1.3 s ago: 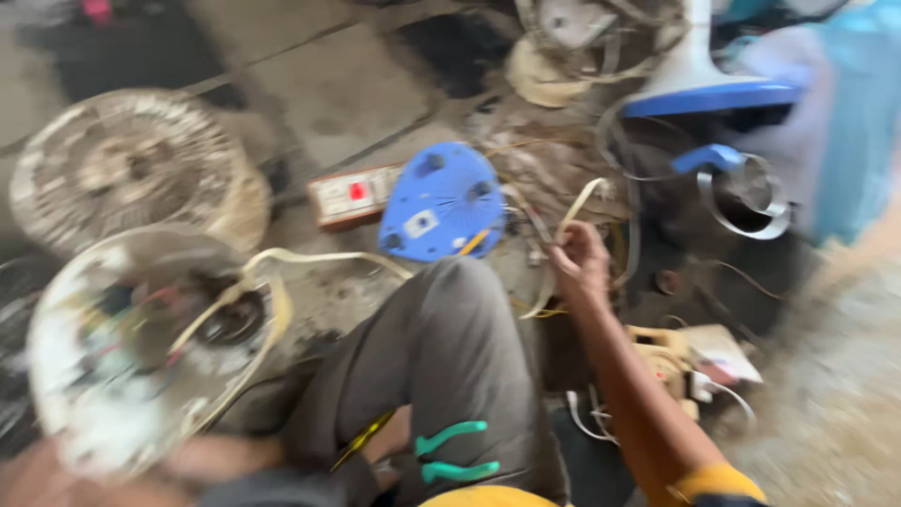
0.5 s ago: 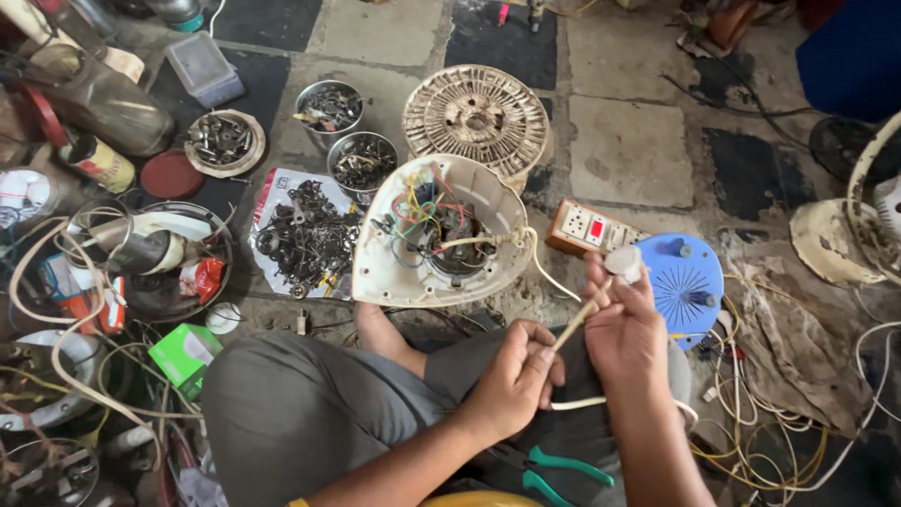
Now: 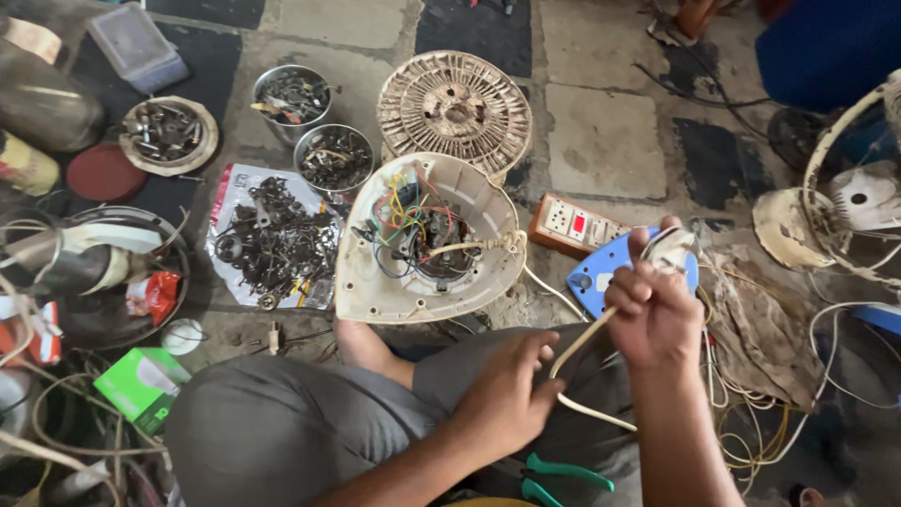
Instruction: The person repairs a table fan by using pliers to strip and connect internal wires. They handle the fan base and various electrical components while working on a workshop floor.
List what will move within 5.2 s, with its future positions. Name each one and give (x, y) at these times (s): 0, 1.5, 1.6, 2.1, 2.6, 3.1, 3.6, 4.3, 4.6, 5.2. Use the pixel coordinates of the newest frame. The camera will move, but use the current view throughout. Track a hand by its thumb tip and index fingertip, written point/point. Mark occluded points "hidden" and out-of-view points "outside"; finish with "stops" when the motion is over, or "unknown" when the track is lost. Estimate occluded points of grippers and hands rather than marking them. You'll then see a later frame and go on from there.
white fan base housing: (428, 239) (453, 254) (453, 247) (452, 255) (446, 258) (444, 261) stops
white power cord with plug: (584, 338) (622, 338) stops
left hand: (557, 376)/(556, 347) (349, 199)/(371, 194) (358, 187)/(385, 194) (380, 193)/(393, 192) (382, 199)/(394, 187) (379, 196)/(390, 196) (379, 203)/(389, 205) (391, 197)/(399, 199) (385, 192)/(395, 197) (373, 200)/(386, 212)
right hand: (660, 267)/(670, 215) (575, 225)/(564, 212) (558, 241)/(551, 220) (543, 251)/(540, 226) (541, 253)/(535, 228) (544, 256)/(540, 231) (542, 256)/(536, 231) (546, 257)/(538, 231) (546, 255)/(537, 228) (542, 305)/(540, 280)

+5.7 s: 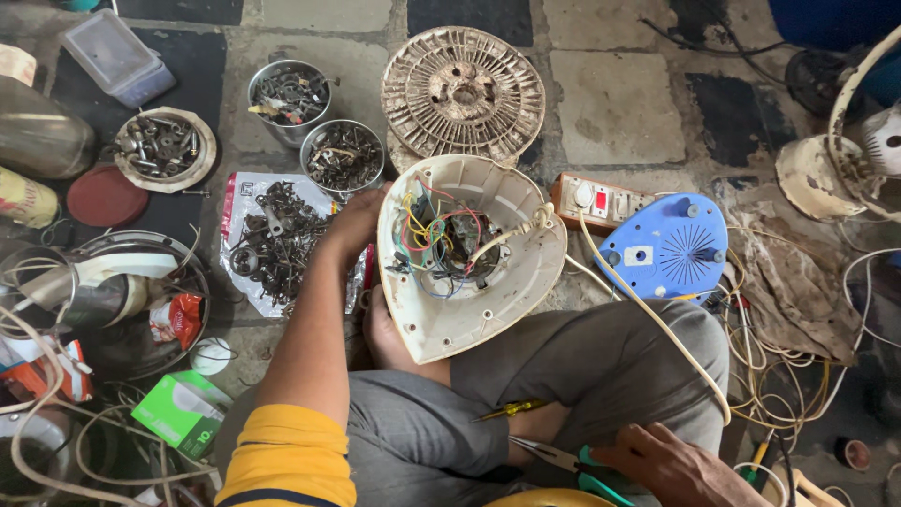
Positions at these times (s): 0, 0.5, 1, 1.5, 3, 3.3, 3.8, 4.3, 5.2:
green-handled pliers: (583, 466) (597, 459) (616, 433) (609, 426) (637, 341) (528, 201) (491, 194) (487, 197) (478, 203)
left hand: (390, 187)/(407, 203) (389, 178)/(408, 193) (389, 178)/(406, 194) (385, 178)/(406, 192) (372, 182)/(381, 189) (320, 210)/(316, 202) (302, 224)/(294, 215) stops
right hand: (639, 480)/(593, 447) (656, 475)/(637, 463) (695, 476)/(678, 472) (680, 458)/(664, 460) (661, 408)/(649, 402) (583, 237)/(567, 208) (543, 214)/(537, 203) (543, 219)/(541, 208) (527, 225)/(532, 218)

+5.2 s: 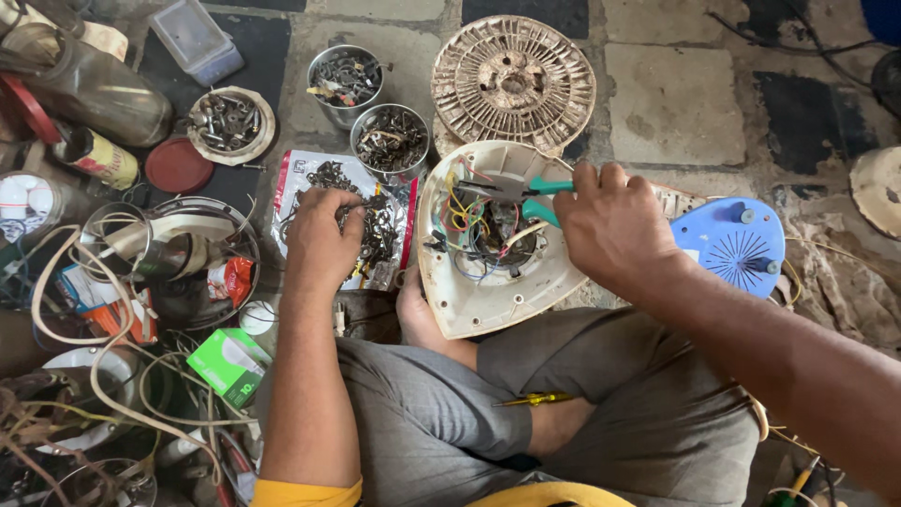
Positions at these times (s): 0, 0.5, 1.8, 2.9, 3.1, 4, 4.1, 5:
left hand: (359, 209)/(353, 200) (382, 201)/(376, 198) (382, 200)/(377, 196) (383, 202)/(377, 199) (382, 203)/(377, 198) (382, 202)/(376, 198) (382, 203)/(377, 200) (393, 260)/(393, 256)
right hand: (576, 219)/(582, 212) (573, 226)/(573, 199) (567, 262)/(575, 246) (572, 252)/(577, 236) (573, 249)/(577, 234) (569, 253)/(574, 236) (570, 253)/(573, 234) (577, 250)/(577, 232)

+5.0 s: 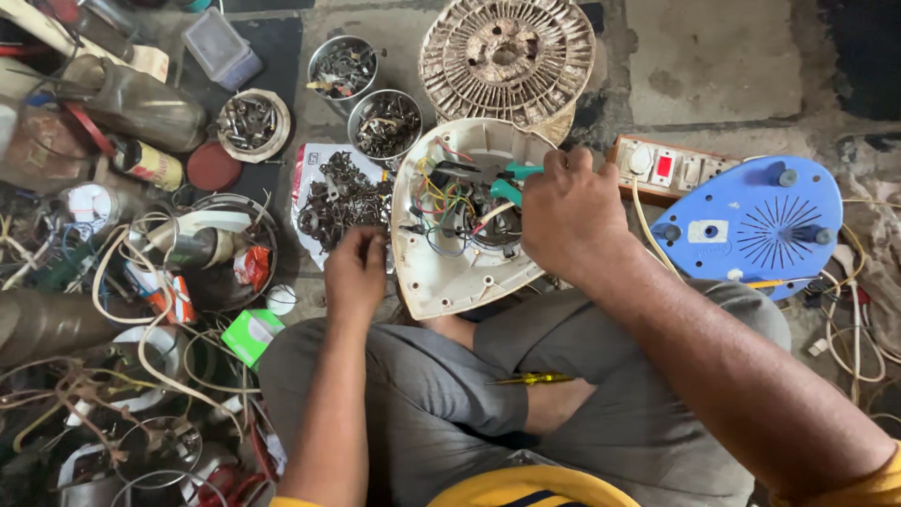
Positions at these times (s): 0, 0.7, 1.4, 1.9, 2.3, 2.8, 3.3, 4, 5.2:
green-handled pliers: (496, 179) (498, 181) (490, 182) (491, 186) (504, 186) (495, 179) (487, 187) (621, 153) (510, 188)
left hand: (377, 238)/(380, 234) (388, 248)/(390, 248) (387, 249)/(390, 247) (391, 250)/(390, 248) (389, 249)/(389, 245) (391, 249)/(389, 248) (393, 255)/(392, 248) (421, 158)/(418, 156) (413, 160)/(409, 160)
right hand: (544, 220)/(550, 201) (542, 229)/(553, 212) (533, 228)/(542, 212) (532, 229)/(541, 217) (548, 230)/(554, 209) (544, 216)/(547, 198) (533, 222)/(532, 207) (651, 233)/(644, 180) (564, 235)/(549, 210)

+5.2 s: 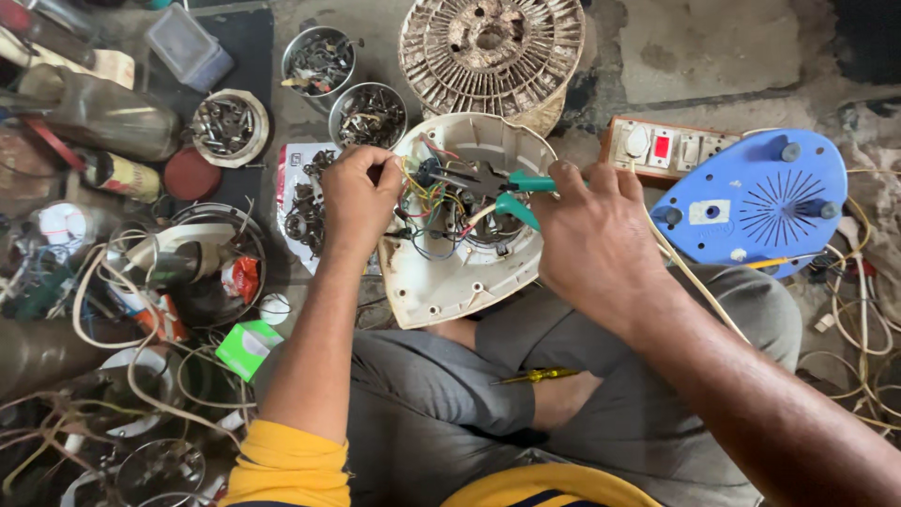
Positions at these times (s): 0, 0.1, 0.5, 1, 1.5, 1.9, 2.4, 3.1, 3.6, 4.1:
green-handled pliers: (501, 187) (497, 187) (492, 180) (491, 178) stops
right hand: (562, 234)/(545, 208) (555, 232)/(540, 206) (545, 225)/(532, 198) (545, 222)/(533, 198) (545, 225)/(537, 201) (547, 221)/(539, 196) (547, 211)/(532, 188) (549, 217)/(539, 191) stops

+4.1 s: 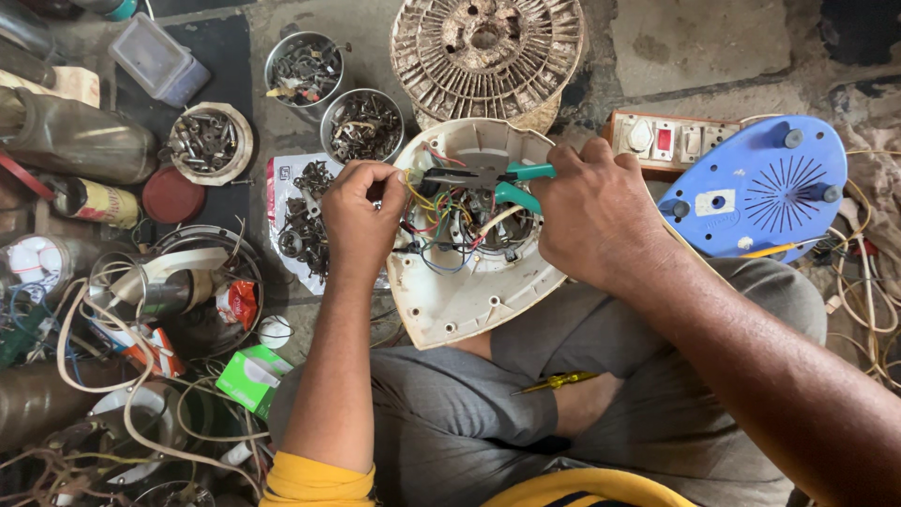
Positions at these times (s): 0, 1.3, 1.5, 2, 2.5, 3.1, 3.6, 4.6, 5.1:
right hand: (562, 220)/(552, 198) (556, 223)/(543, 202) (553, 224)/(539, 206) (572, 226)/(560, 202) (566, 223)/(550, 199) (567, 217)/(551, 195) (573, 210)/(556, 191) (578, 193)/(564, 184) (567, 216)/(554, 196)

